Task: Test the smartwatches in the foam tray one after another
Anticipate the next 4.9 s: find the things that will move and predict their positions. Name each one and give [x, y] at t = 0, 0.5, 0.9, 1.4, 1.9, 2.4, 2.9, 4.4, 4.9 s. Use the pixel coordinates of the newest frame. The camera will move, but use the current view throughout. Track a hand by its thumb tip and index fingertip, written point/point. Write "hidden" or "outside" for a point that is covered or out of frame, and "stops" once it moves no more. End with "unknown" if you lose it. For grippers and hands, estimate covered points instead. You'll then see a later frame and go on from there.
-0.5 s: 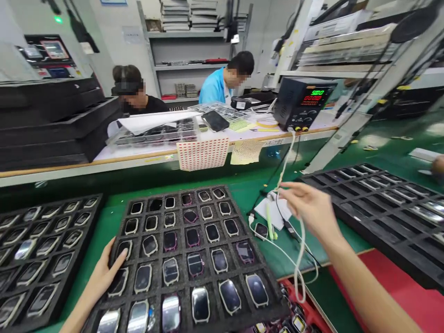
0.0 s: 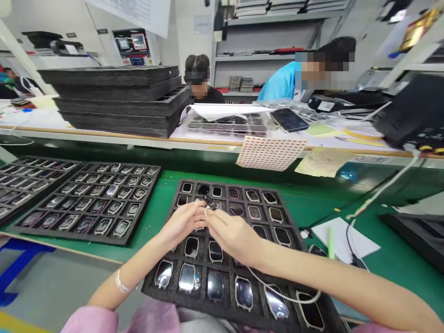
watch charger with white cable: [209, 205] [192, 205] [195, 204] [193, 218] [191, 223] [190, 224] [190, 224] [194, 225] [199, 211]
silver smartwatch: [187, 188] [187, 186] [188, 187] [192, 203] [189, 205] [188, 205] [188, 204] [190, 205] [189, 184]
left hand: [200, 201]/[207, 204] [185, 194]/[182, 199] [192, 199]/[192, 198] [195, 210]/[195, 202] [192, 204]/[193, 206] [191, 203]/[192, 206] [191, 203]/[192, 207] [193, 205]/[196, 203] [194, 200]/[193, 205]
right hand: [212, 223]/[207, 227] [190, 186]/[188, 185] [187, 189]/[188, 186] [191, 205]/[186, 195] [189, 209]/[183, 197] [188, 209]/[182, 195] [188, 211]/[183, 195] [189, 209]/[184, 197] [193, 188]/[194, 182]

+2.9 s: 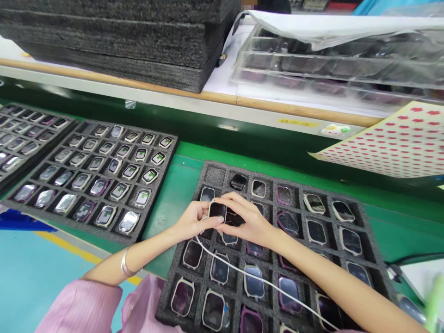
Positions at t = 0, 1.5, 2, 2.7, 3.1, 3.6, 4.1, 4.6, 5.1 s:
watch charger with white cable: [211, 216] [212, 216] [221, 204] [228, 215] [224, 217] [225, 220] [225, 220] [230, 208] [242, 211]
silver smartwatch: [217, 212] [220, 212] [218, 177] stops
black smartwatch: [238, 182] [238, 182] [236, 177] [235, 211] [231, 214] [232, 218] [233, 219] [244, 185] [243, 190]
left hand: [226, 219]/[224, 218] [227, 219]/[229, 209] [231, 214]/[226, 215] [243, 230]/[243, 213] [239, 223]/[238, 216] [239, 224]/[238, 218] [239, 224]/[236, 219] [240, 223]/[235, 215] [252, 229]/[253, 216]
right hand: [218, 225]/[212, 201] [220, 221]/[213, 201] [224, 182]/[226, 170] [236, 221]/[229, 201] [231, 225]/[227, 205] [228, 228]/[227, 205] [229, 231]/[227, 205] [236, 193]/[236, 179] [258, 196]/[255, 187]

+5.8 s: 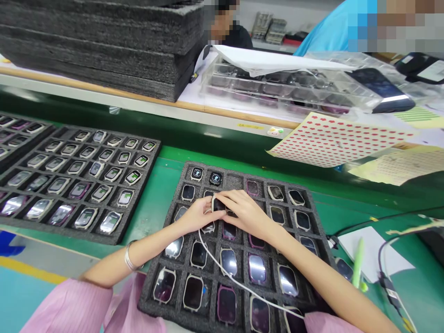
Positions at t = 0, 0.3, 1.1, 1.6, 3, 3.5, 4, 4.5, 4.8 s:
watch charger with white cable: [212, 206] [212, 208] [207, 212] [222, 218] [218, 220] [217, 221] [217, 222] [220, 216] [221, 217]
silver smartwatch: [219, 203] [217, 206] [208, 207] [226, 214] [222, 217] [220, 219] [219, 219] [237, 189] [234, 189]
left hand: [226, 213]/[227, 203] [225, 212]/[224, 208] [216, 214]/[216, 213] [233, 220]/[237, 213] [229, 226]/[231, 216] [227, 224]/[230, 217] [228, 224]/[229, 219] [231, 226]/[227, 221] [230, 232]/[232, 220]
right hand: [220, 213]/[212, 197] [215, 219]/[210, 200] [255, 180]/[253, 182] [222, 224]/[220, 205] [221, 226]/[219, 209] [219, 227]/[219, 211] [218, 228]/[219, 211] [236, 194]/[236, 182] [249, 199]/[247, 189]

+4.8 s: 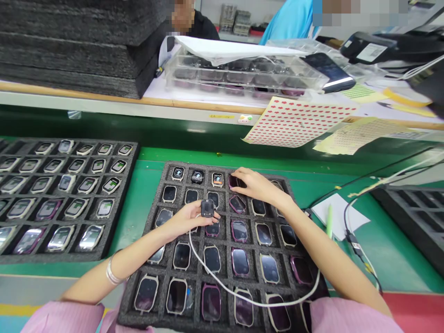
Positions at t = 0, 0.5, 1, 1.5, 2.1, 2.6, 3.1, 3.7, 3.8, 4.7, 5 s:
watch charger with white cable: [207, 208] [203, 210] [204, 220] [205, 215] [204, 216] [204, 217] [206, 221] [205, 219] [205, 219] [209, 216] [213, 217]
purple smartwatch: [237, 181] [205, 206] [208, 216] [207, 212] [207, 213] [207, 214] [208, 218] [208, 215] [208, 215] [211, 212] [241, 184]
left hand: [216, 221]/[218, 209] [215, 223]/[217, 204] [213, 225]/[210, 212] [215, 218]/[215, 209] [215, 219]/[216, 209] [214, 220]/[217, 212] [213, 223]/[220, 222] [213, 221]/[219, 212] [213, 220]/[219, 212] [217, 218]/[219, 213] [220, 222]/[221, 221]
right hand: [233, 186]/[230, 177] [208, 216]/[203, 200] [204, 228]/[204, 208] [205, 222]/[203, 204] [205, 224]/[203, 204] [209, 223]/[203, 204] [216, 220]/[206, 208] [210, 233]/[203, 205] [208, 231]/[203, 204] [213, 222]/[209, 202] [241, 189]/[237, 176]

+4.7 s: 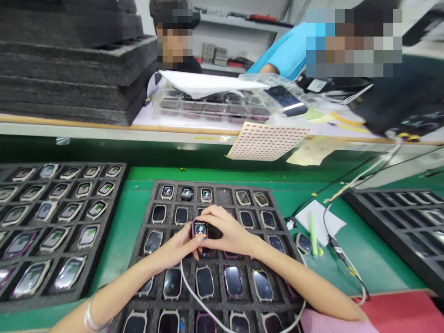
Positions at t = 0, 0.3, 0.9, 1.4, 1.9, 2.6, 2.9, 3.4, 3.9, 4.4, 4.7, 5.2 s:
watch charger with white cable: [198, 233] [202, 233] [211, 232] [210, 231] [204, 231] [205, 237] [205, 235] [208, 236] [207, 237] [209, 248] [211, 251] [207, 238]
purple smartwatch: [200, 228] [227, 197] stops
silver smartwatch: [243, 197] [243, 198] [243, 200] [240, 198] [207, 226] [209, 233] [208, 232] [209, 231] [209, 233] [211, 244] [213, 246] [209, 234]
left hand: [205, 234]/[207, 229] [208, 238]/[210, 237] [220, 246]/[220, 234] [218, 250]/[219, 232] [217, 235]/[216, 224] [214, 240]/[218, 230] [215, 241]/[218, 231] [216, 238]/[220, 230] [216, 240]/[220, 228] [217, 250]/[225, 247] [217, 252]/[226, 250] [216, 242]/[217, 234]
right hand: [202, 238]/[198, 218] [227, 203]/[223, 190] [252, 207]/[241, 197] [234, 206]/[234, 196] [206, 236]/[202, 219] [206, 248]/[204, 225] [206, 248]/[204, 224] [206, 252]/[206, 223] [209, 247]/[205, 224] [219, 244]/[209, 232] [220, 248]/[212, 233] [210, 248]/[204, 224]

